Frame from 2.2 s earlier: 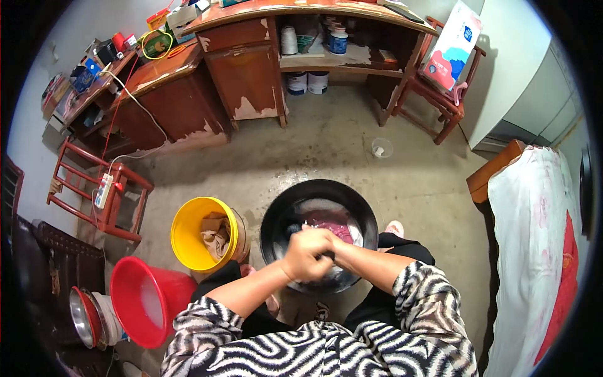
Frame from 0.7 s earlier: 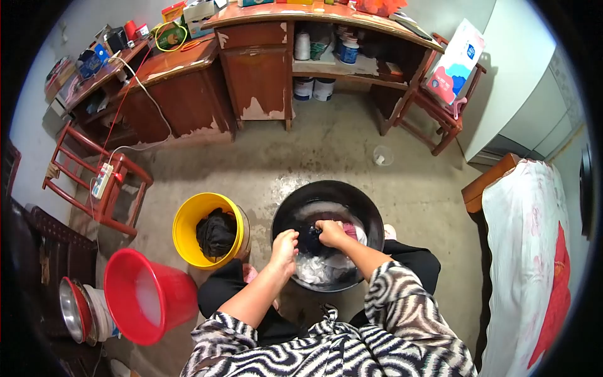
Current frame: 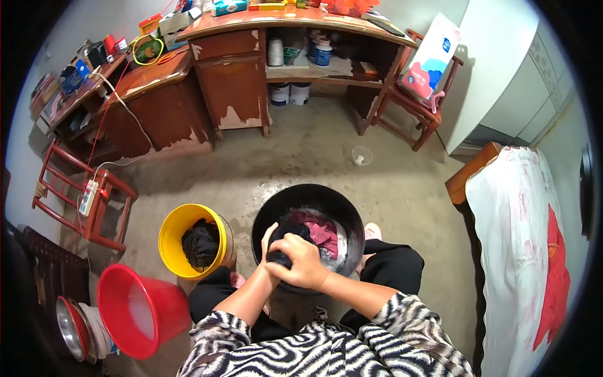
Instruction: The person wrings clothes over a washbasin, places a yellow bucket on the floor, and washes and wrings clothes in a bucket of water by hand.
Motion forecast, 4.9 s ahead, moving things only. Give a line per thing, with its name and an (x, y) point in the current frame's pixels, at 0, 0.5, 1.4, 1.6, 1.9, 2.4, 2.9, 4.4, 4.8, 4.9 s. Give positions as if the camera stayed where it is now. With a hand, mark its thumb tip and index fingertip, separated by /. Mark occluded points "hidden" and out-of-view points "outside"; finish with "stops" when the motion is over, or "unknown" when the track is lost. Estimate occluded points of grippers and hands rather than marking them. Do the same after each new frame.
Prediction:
dark navy garment: (287, 240) (290, 241) (294, 254) (296, 256) (296, 255) (296, 267) (295, 241) (293, 252) stops
white cloth: hidden hidden hidden hidden hidden hidden hidden (299, 219) (294, 226) (295, 233)
white cloth: (312, 272) (312, 272) (316, 275) (323, 267) (322, 252) (311, 234) (309, 264) (317, 261) stops
left hand: (270, 226)/(287, 232) (268, 225)/(274, 225) (279, 237)/(280, 230) (285, 243)/(283, 235) (285, 246)/(280, 230) (296, 232)/(299, 234) (300, 254)/(293, 249) (283, 227)/(286, 232) (274, 214)/(298, 220) (278, 213)/(303, 222)
right hand: (271, 266)/(275, 252) (292, 218)/(299, 214) (323, 280)/(317, 275) (329, 254)/(326, 241) (331, 231)/(329, 227) (309, 199)/(305, 200) (325, 231)/(326, 230) (304, 224)/(305, 224) (292, 236)/(288, 220) (276, 254)/(275, 236)

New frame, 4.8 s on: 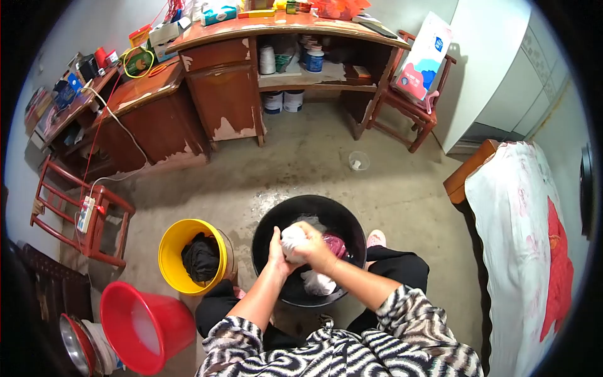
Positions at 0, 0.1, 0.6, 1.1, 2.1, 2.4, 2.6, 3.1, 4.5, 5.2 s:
white cloth: (294, 239) (296, 246) (299, 245) (285, 239) (286, 250) (293, 237) (286, 236) (290, 234) (282, 236) (296, 248)
left hand: (273, 227)/(298, 231) (277, 226)/(303, 233) (277, 231)/(286, 231) (269, 235)/(269, 240) (278, 234)/(288, 233) (268, 232)/(271, 232) (275, 238)/(269, 239) (270, 235)/(272, 244) (278, 239)/(276, 237) (268, 224)/(299, 222)
right hand: (293, 250)/(288, 234) (278, 269)/(276, 251) (305, 225)/(314, 223) (290, 249)/(298, 244) (284, 236)/(287, 234) (310, 215)/(315, 215) (291, 249)/(294, 230) (292, 216)/(297, 221) (295, 247)/(296, 234) (308, 238)/(305, 237)

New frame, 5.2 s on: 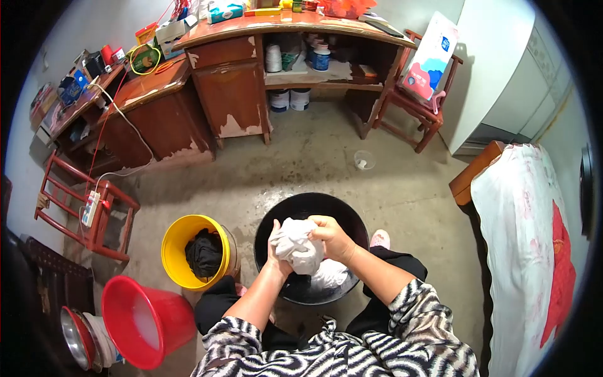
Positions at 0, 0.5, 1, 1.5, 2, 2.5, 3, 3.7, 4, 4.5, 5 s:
white cloth: (299, 245) (300, 229) (314, 248) (311, 244) (313, 242) (311, 236) (319, 229) (330, 221) (323, 232) (312, 248) (179, 240)
left hand: (271, 221)/(302, 220) (318, 241)/(305, 224) (308, 252)/(325, 243) (311, 247)/(319, 244) (311, 234)/(298, 218) (295, 216)/(314, 218) (312, 222)/(313, 217) (351, 249)/(346, 248) (341, 268)/(339, 263) (307, 241)/(306, 243) (163, 241)/(165, 239)
right hand: (310, 235)/(308, 234) (313, 219)/(305, 219) (328, 197)/(308, 205) (304, 225)/(305, 223) (311, 216)/(313, 214) (308, 232)/(312, 227) (327, 217)/(325, 211) (319, 213)/(324, 224) (313, 231)/(314, 238) (313, 222)/(297, 236) (297, 237)/(298, 240)

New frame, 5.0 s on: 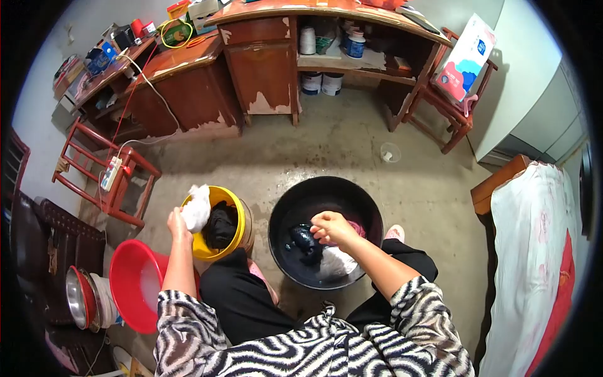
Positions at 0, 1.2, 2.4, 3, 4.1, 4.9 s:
dark navy garment: (304, 241) (309, 230) (315, 240) (301, 224) (327, 229) (316, 243)
white cloth: (196, 209) (207, 239) stops
left hand: (179, 209)/(182, 207) (292, 206)/(314, 211) (302, 223)/(293, 226) (296, 215)/(305, 222) (306, 204)/(324, 213) (298, 211)/(301, 213)
right hand: (313, 219)/(313, 223) (317, 228)/(317, 220) (313, 229)/(315, 223) (297, 227)/(305, 226) (336, 218)/(329, 214) (319, 217)/(324, 215)

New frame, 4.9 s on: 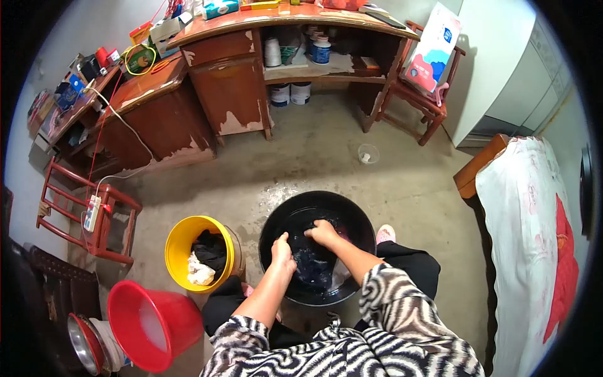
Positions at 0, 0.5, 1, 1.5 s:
dark navy garment: (310, 261) (292, 239) (314, 243) (311, 258)
left hand: (286, 230)/(289, 232) (284, 237)/(293, 228) (289, 217)/(295, 209) (286, 238)/(290, 242)
right hand: (308, 233)/(312, 229) (288, 250)/(294, 241) (323, 211)/(327, 216) (316, 252)/(309, 228)

